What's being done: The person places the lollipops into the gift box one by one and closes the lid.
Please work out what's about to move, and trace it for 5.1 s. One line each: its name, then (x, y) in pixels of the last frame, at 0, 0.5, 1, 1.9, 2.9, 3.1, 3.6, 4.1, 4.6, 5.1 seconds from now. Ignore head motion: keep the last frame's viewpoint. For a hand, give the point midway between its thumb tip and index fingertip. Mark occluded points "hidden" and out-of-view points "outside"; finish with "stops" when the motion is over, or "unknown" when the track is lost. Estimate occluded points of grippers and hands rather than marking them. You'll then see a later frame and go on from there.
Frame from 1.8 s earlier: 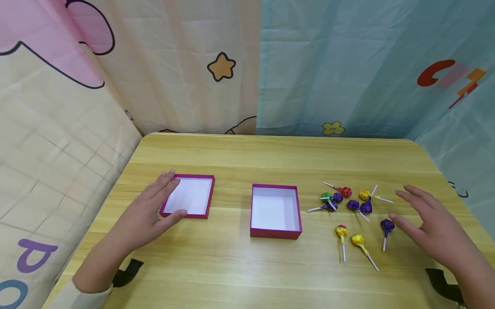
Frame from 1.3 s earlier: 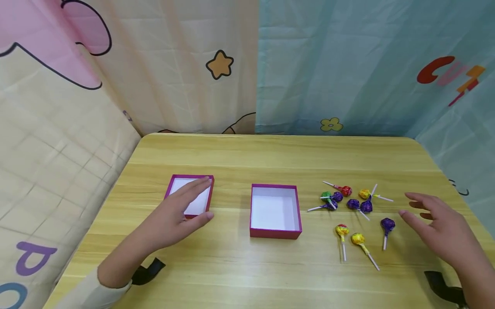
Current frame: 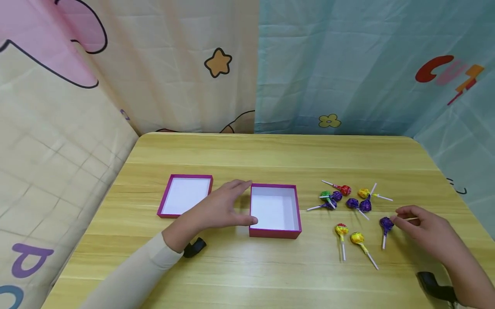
purple lollipop: (386, 227) (386, 227) (385, 226) (387, 226) (382, 228) (380, 228) (380, 223) (375, 216) (358, 210) (338, 203)
right hand: (395, 216) (394, 219) (391, 222) (387, 224) (381, 229) (379, 229) (379, 222) (375, 215) (358, 209) (336, 204)

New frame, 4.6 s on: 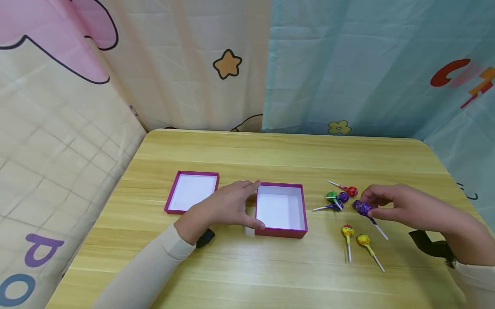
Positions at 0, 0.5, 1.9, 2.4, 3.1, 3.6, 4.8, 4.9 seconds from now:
purple lollipop: (366, 211) (345, 204) (298, 184) (279, 192) (266, 213) (264, 222) (261, 226) (261, 226)
right hand: (365, 211) (343, 205) (297, 186) (276, 195) (263, 213) (261, 221) stops

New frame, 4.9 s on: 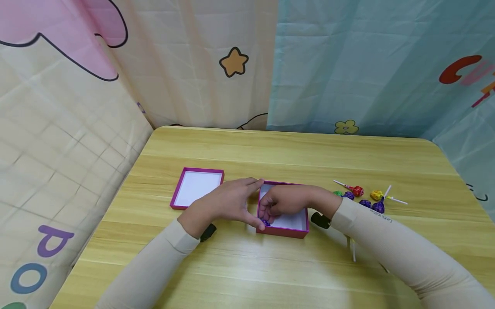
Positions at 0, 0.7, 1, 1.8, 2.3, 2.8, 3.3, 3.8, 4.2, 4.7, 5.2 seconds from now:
right hand: (264, 218) (270, 210) (285, 206) (336, 198) (355, 212) (359, 228) (364, 237) (364, 242) (365, 242) (366, 241) (368, 239)

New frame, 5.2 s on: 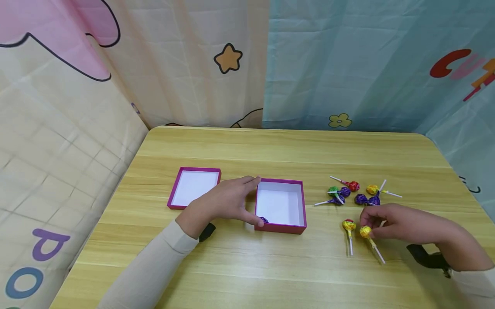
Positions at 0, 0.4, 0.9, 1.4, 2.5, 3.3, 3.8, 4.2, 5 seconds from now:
yellow lollipop: (367, 234) (363, 229) (357, 218) (346, 213) (315, 201) (282, 200) (271, 207) (269, 211) (271, 217)
right hand: (367, 231) (364, 228) (355, 219) (345, 215) (313, 203) (279, 202) (269, 207) (266, 211) (267, 218)

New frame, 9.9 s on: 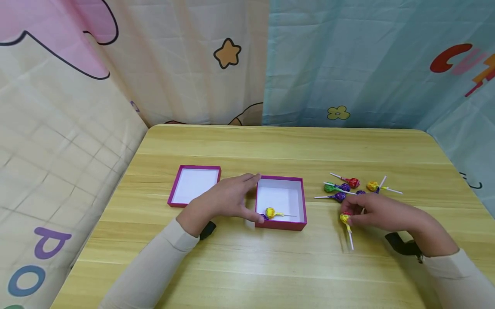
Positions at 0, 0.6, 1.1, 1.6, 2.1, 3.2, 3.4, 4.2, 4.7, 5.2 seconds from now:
yellow and red lollipop: (346, 220) (339, 209) (323, 202) (308, 194) (292, 184) (274, 190) (270, 195) (267, 201) stops
right hand: (346, 220) (338, 211) (322, 204) (306, 196) (289, 187) (271, 192) (268, 197) (263, 202) stops

